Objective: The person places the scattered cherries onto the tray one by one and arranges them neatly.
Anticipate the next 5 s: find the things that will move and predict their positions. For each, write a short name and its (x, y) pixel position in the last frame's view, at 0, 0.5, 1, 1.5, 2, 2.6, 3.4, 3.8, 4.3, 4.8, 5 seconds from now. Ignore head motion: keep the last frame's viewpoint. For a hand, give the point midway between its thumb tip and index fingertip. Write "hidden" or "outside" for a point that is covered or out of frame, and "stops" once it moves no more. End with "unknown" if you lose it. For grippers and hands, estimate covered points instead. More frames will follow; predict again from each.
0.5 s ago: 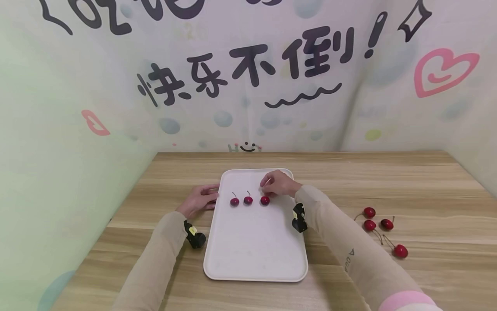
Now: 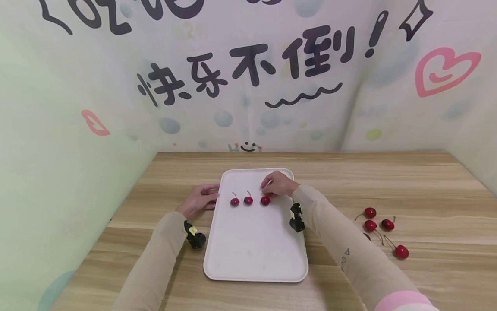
right hand: (261, 190) (262, 190) (262, 190) (262, 191) (265, 187) (299, 185) (350, 204) (351, 211) stops

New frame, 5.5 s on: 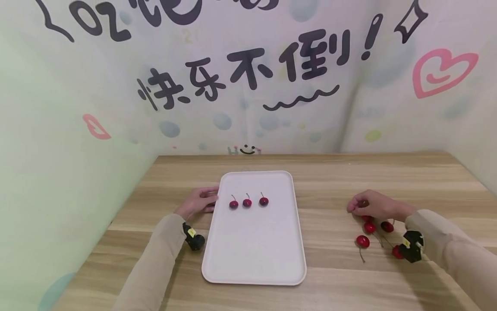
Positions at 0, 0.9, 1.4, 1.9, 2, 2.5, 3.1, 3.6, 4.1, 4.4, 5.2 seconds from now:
red cherry: (367, 219) (364, 219) (363, 219) (358, 217) (356, 216) (336, 211) (305, 202) (291, 199) (286, 200) (282, 201) (279, 202)
right hand: (349, 212) (349, 209) (349, 207) (346, 204) (344, 204) (326, 199) (296, 191) (280, 190) (275, 189) (274, 191) (274, 193)

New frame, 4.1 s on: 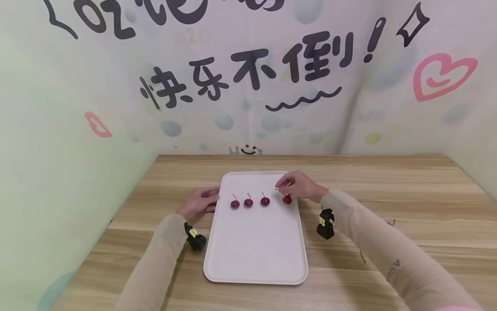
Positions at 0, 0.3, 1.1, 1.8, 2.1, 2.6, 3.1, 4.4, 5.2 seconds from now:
right hand: (277, 189) (276, 191) (276, 193) (276, 194) (277, 194) (283, 191) (326, 197) (392, 220) (384, 220)

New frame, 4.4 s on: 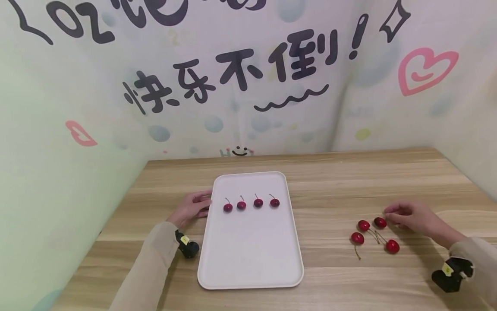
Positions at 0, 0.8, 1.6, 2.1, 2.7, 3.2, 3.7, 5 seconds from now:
red cherry: (380, 222) (377, 223) (376, 222) (376, 222) (376, 223) (376, 223) (374, 220) (349, 206)
right hand: (383, 215) (376, 215) (366, 213) (360, 214) (360, 217) (360, 216) (359, 212) (345, 194)

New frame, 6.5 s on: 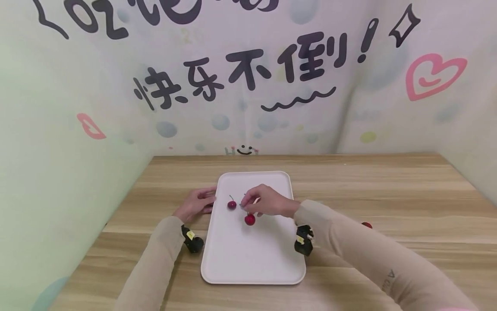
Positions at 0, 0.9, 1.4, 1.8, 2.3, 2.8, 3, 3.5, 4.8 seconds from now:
red cherry: (250, 219) (230, 233) (231, 234) (229, 233) stops
right hand: (243, 209) (229, 222) (228, 224) (229, 224) (228, 222) (228, 222) (228, 222) (229, 223) (340, 220)

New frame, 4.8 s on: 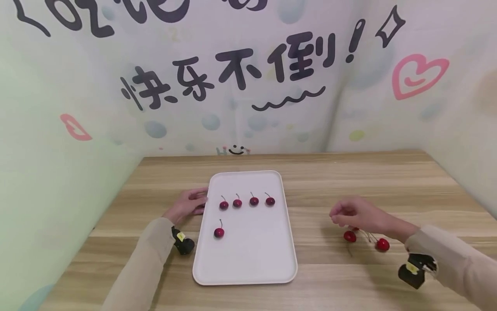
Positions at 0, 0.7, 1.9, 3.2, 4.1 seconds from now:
red cherry: (355, 225) (355, 225) (349, 225) (346, 224) (346, 218)
right hand: (330, 218) (360, 221) (353, 231) (351, 227) (346, 211)

